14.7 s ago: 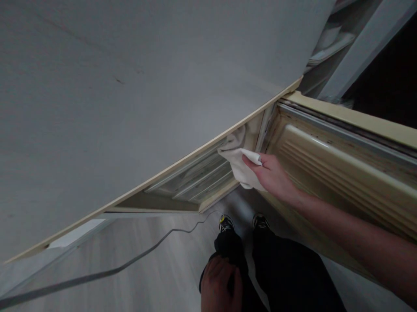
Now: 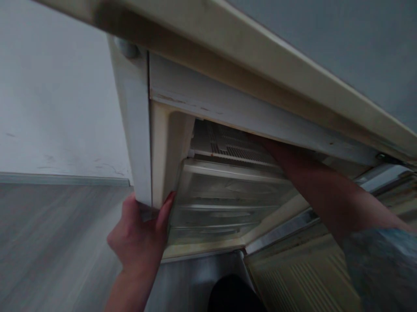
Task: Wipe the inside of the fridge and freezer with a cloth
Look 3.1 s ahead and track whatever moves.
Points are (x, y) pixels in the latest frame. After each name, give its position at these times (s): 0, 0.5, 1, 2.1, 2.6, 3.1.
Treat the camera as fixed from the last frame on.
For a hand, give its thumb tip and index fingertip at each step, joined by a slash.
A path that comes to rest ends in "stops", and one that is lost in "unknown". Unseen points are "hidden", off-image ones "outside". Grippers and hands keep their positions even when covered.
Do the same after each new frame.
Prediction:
white cloth: hidden hidden (281, 169) (280, 179) hidden hidden
left hand: (170, 195)/(145, 197) (169, 195)/(145, 193) (169, 195)/(146, 194) (166, 196)/(144, 210) (164, 203)/(147, 210) (163, 203)/(147, 215)

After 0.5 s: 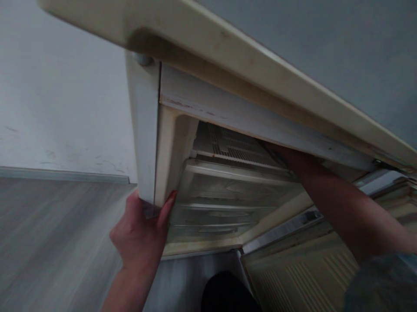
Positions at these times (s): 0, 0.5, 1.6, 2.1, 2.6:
white cloth: hidden (280, 171) (279, 181) hidden hidden
left hand: (171, 194)/(147, 191) (171, 194)/(148, 193) (168, 195)/(147, 208) (166, 202)/(149, 208) (165, 202)/(149, 213)

